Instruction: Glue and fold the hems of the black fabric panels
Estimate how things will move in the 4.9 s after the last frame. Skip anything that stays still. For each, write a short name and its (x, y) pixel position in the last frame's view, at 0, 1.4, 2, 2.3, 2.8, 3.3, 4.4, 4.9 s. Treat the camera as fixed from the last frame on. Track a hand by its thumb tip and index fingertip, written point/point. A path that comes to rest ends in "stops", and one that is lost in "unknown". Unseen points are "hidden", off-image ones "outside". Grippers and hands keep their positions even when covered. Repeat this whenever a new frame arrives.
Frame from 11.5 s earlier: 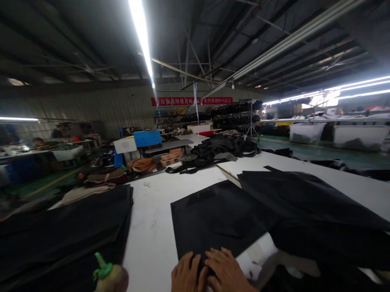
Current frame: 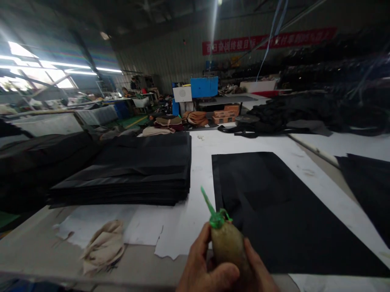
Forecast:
glue bottle with green nozzle: (229, 247) (179, 218) stops
left hand: (236, 276)/(225, 224) (211, 236)/(216, 222) (242, 227)/(251, 224) (233, 236)/(246, 238) (231, 238)/(244, 240) (243, 250)/(245, 238) unknown

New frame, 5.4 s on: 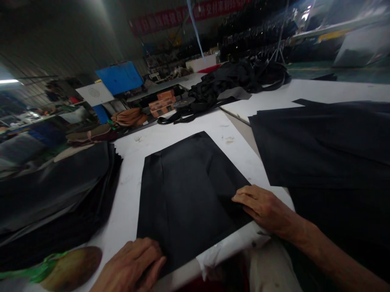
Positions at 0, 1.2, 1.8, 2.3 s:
left hand: (166, 255)/(171, 252) (215, 217)/(235, 210) (215, 216)/(234, 207) (215, 219)/(235, 210)
right hand: (245, 202)/(232, 202) (258, 184)/(250, 186) (259, 185)/(252, 188) (250, 204)/(247, 197)

